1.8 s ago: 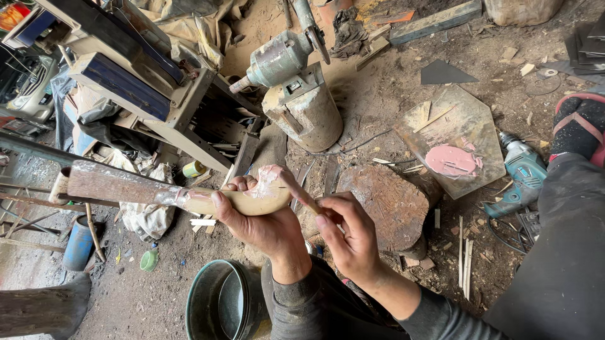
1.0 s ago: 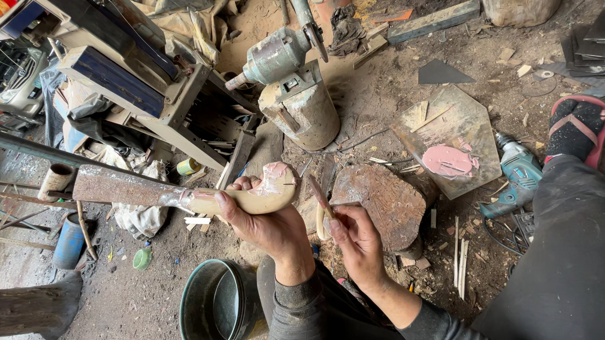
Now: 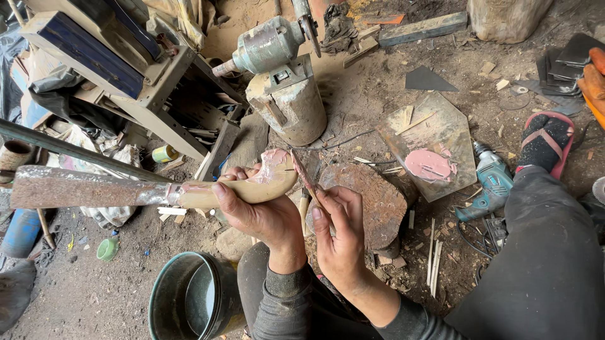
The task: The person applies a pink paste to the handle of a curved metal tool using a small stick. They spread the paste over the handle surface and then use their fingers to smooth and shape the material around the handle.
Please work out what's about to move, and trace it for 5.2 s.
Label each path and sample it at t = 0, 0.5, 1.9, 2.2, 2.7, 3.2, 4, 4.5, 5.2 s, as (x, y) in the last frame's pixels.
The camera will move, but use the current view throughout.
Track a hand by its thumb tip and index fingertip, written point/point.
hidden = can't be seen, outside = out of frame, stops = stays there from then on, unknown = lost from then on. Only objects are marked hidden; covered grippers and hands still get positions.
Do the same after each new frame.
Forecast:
rusty machete with curved wooden handle: (153, 194) (142, 202) (137, 184) (135, 179) (145, 160) (149, 174) (176, 173) (172, 163) (179, 159)
small flat wooden stick with pink tip: (308, 184) (317, 197) (326, 197) (332, 194) (329, 193) (314, 211) (297, 211) (308, 195) (312, 203)
right hand: (316, 211)/(319, 191) (325, 224)/(322, 213) (342, 221)/(342, 207) (347, 217)/(345, 201) (348, 210)/(341, 195) (325, 228)/(327, 217) (311, 232)/(309, 219) (326, 219)/(324, 202) (330, 225)/(325, 213)

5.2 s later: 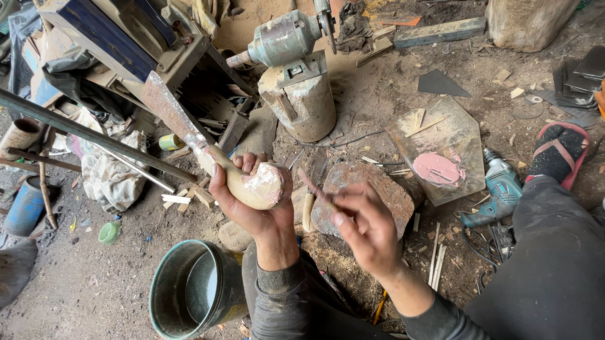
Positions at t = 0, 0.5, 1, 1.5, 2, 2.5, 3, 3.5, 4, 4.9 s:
rusty machete with curved wooden handle: (193, 139) (191, 138) (183, 151) (182, 164) (168, 176) (165, 177) (176, 150) (278, 125) (314, 137) (343, 140)
small flat wooden stick with pink tip: (320, 195) (317, 204) (320, 213) (335, 191) (328, 204) (327, 212) (365, 197) (425, 192) (367, 172) (290, 132)
left hand: (215, 168)/(239, 166) (219, 169)/(241, 163) (225, 168)/(245, 164) (231, 177)/(251, 168) (217, 184)/(237, 172) (212, 185)/(232, 173) (251, 172)/(252, 159) (315, 172)/(291, 152) (326, 164)/(297, 165) (290, 177)/(313, 159)
right hand: (336, 217)/(332, 205) (331, 218)/(329, 208) (331, 224)/(332, 213) (337, 207)/(338, 190) (328, 224)/(331, 209) (327, 224)/(327, 212) (369, 209)/(368, 196) (428, 182)/(421, 181) (340, 173)/(349, 145) (334, 42)/(344, 53)

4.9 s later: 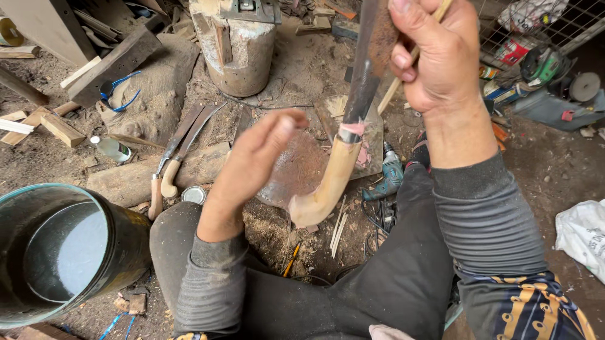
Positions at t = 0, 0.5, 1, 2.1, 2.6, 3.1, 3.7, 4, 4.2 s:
rusty machete with curved wooden handle: (359, 102) (309, 162) (303, 130) (206, 131) (82, 154) (186, 132) (299, 158) (311, 161) (313, 161)
small flat wooden stick with pink tip: (412, 57) (336, 95) (358, 115) (356, 188) stops
left hand: (288, 124)/(302, 115) (268, 98)/(307, 100) (290, 99)/(304, 90) (166, 98)/(185, 91) (28, 128)/(48, 128) (126, 102)/(149, 97) (286, 144)/(276, 124) (303, 145)/(292, 123) (304, 147)/(293, 125)
right hand: (401, 0)/(402, 17) (303, 101)/(322, 119) (343, 125)/(344, 110) (310, 132)/(312, 128) (149, 257)/(139, 245) (206, 250)/(208, 232) (304, 205)/(306, 197) (303, 199)/(311, 182) (301, 197)/(306, 179)

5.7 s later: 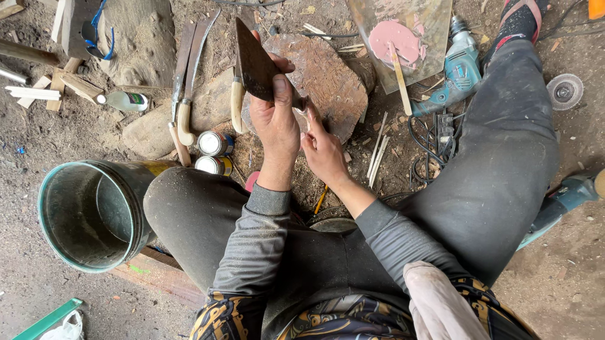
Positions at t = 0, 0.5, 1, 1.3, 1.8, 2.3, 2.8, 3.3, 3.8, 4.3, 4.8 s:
rusty machete with curved wooden handle: (269, 80) (268, 80) (267, 79) (267, 74) (264, 77) (262, 78) (262, 77) (258, 85) (256, 84) (245, 84) (219, 101)
small flat wooden stick with pink tip: (400, 79) (400, 79) (400, 79) (400, 79) (400, 79) (400, 79) (400, 79) (396, 61) (403, 60) (377, 58) (306, 120)
left hand: (282, 76)/(258, 47) (282, 80)/(274, 56) (274, 80)/(270, 55) (280, 79)/(265, 48) (275, 81)/(271, 55) (279, 80)/(270, 53) (274, 79)/(268, 51) (194, 103)/(184, 46) (170, 105)/(164, 51) (182, 97)/(180, 29) (196, 92)/(191, 26)
right hand: (300, 132)/(309, 98) (320, 139)/(318, 108) (313, 132)/(320, 100) (305, 133)/(320, 95) (309, 131)/(332, 95) (301, 126)/(314, 90) (314, 99)/(333, 92) (395, 77)/(412, 62) (409, 78)/(411, 73) (386, 72)/(384, 63) (344, 125)/(338, 113)

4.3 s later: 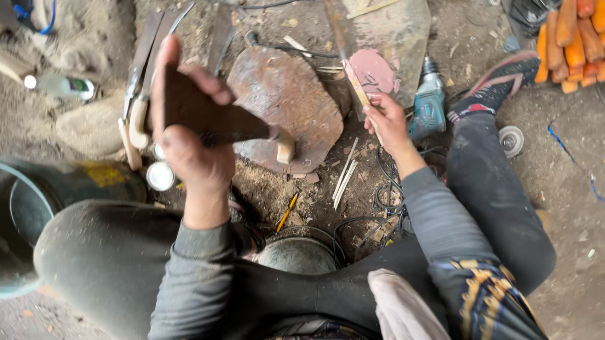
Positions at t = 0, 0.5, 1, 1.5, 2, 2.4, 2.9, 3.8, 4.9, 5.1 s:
rusty machete with curved wooden handle: (246, 126) (218, 146) (193, 121) (197, 120) (216, 135) (226, 123) (218, 128) (221, 128) (211, 122) (209, 121)
small flat wooden stick with pink tip: (362, 97) (291, 162) (280, 169) (273, 164) (379, 107) (341, 119) stops
left hand: (174, 139)/(174, 48) (195, 138)/(195, 56) (193, 139)/(190, 69) (196, 144)/(195, 64) (160, 152)/(163, 50) (171, 145)/(170, 46) (203, 144)/(177, 65) (211, 154)/(201, 75) (226, 142)/(172, 68) (227, 150)/(169, 72)
right hand: (366, 109)/(364, 100) (325, 159)/(322, 147) (327, 163)/(321, 152) (327, 157)/(323, 146) (389, 111)/(392, 106) (346, 98)/(356, 117) (283, 154)/(288, 113) (274, 145)/(273, 112) (275, 150)/(275, 121) (279, 150)/(268, 123)

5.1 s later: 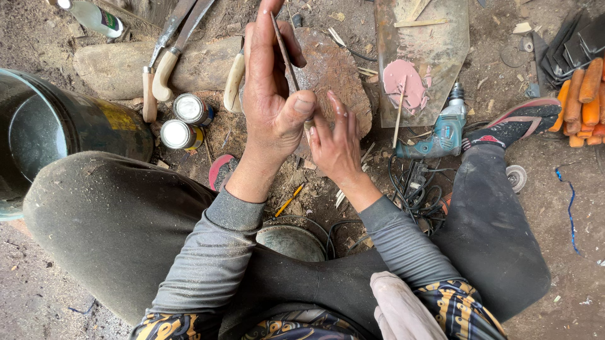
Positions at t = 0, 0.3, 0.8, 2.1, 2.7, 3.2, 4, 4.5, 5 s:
rusty machete with curved wooden handle: (291, 74) (294, 76) (293, 87) (321, 81) (311, 84) (278, 89) (239, 43) (243, 40) (245, 41)
small flat wooden stick with pink tip: (400, 111) (400, 111) (400, 111) (414, 104) (401, 118) (315, 139) (315, 136) (316, 133) (316, 138)
left hand: (307, 107)/(262, 12) (302, 108)/(267, 14) (269, 72)/(264, 8) (242, 35)/(256, 2) (236, 20)/outside (243, 21)/outside (256, 31)/outside (260, 33)/outside (262, 34)/outside
right hand: (313, 129)/(314, 98) (316, 125)/(319, 89) (324, 114)/(336, 82) (408, 121)/(411, 121) (398, 126)/(398, 120) (328, 167)/(329, 152) (335, 161)/(337, 147) (339, 162)/(339, 141) (334, 169)/(332, 152)

